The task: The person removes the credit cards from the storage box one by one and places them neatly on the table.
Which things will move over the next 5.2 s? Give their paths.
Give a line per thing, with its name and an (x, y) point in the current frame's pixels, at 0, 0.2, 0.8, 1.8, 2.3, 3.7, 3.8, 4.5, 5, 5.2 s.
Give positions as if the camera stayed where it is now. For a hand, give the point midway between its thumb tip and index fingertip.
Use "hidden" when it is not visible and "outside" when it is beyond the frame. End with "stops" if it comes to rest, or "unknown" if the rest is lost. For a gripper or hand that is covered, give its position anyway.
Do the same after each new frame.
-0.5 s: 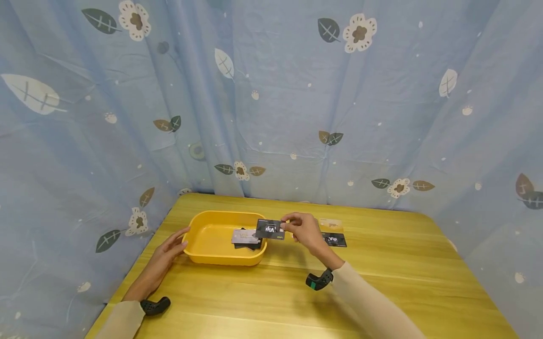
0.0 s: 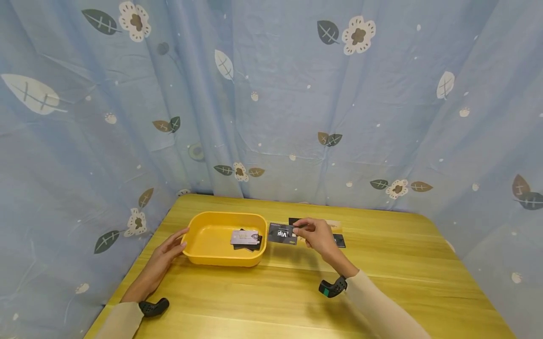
black VIP card: (283, 234) (288, 236) (299, 245) (302, 253) stops
right hand: (291, 229) (296, 232) (307, 240) (308, 250) (307, 251) (286, 230) (283, 229) (252, 227) (239, 234) (238, 236)

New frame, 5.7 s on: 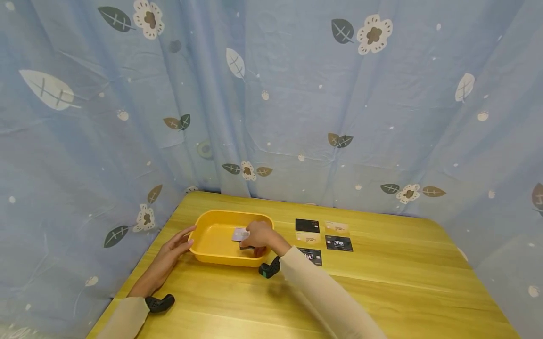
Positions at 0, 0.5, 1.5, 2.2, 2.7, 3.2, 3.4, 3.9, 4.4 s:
pale lavender card: (243, 235) (239, 237) (227, 233) (224, 231) (220, 233) (219, 233) (220, 233) (220, 231) (225, 228)
right hand: (239, 240) (236, 240) (237, 239) (231, 233) (228, 234) (225, 233) (226, 234) (227, 228) (229, 223)

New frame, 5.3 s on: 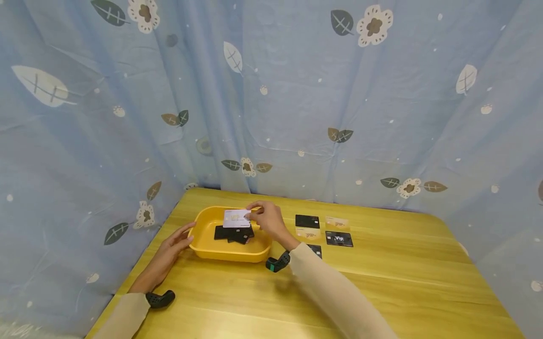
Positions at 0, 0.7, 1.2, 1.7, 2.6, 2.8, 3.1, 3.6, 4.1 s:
pale lavender card: (237, 218) (253, 217) (269, 220) (287, 222) (315, 232) (322, 236) (332, 242) (342, 252) (344, 255)
right hand: (243, 213) (260, 212) (277, 214) (296, 217) (324, 227) (331, 231) (341, 237) (350, 247) (351, 252)

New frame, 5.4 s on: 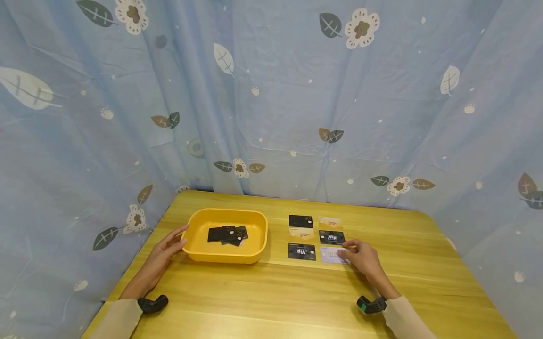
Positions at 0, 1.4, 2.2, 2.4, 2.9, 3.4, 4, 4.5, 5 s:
right hand: (339, 250) (303, 223) (271, 217) (265, 217) (248, 218) (235, 219) (226, 221) (225, 225) (227, 230)

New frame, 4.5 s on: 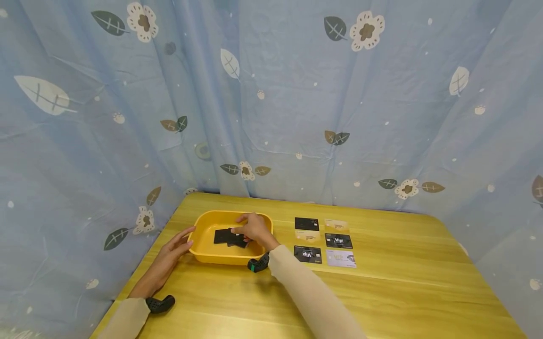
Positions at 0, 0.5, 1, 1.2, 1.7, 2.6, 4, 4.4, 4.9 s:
plain black chip card: (227, 235) (227, 236) (227, 236) (227, 235) (228, 234) (230, 227) (256, 228) (269, 233) (286, 240)
right hand: (231, 227) (233, 232) (233, 235) (233, 235) (234, 229) (235, 221) (264, 221) (277, 226) (296, 234)

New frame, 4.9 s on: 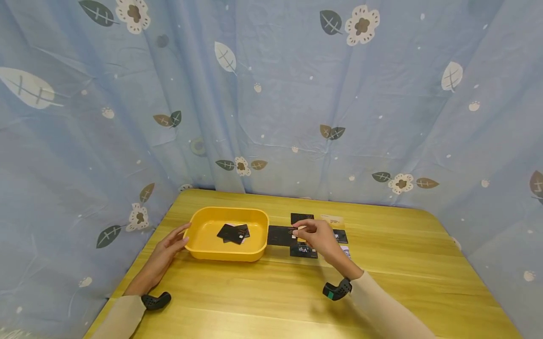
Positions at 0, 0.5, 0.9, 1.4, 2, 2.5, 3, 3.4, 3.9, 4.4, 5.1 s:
plain black chip card: (282, 235) (293, 249) (301, 262) (306, 268) stops
right hand: (291, 230) (302, 244) (310, 255) (313, 262) (311, 265) (311, 265) (312, 259) (308, 252) (298, 243) (282, 230) (261, 218)

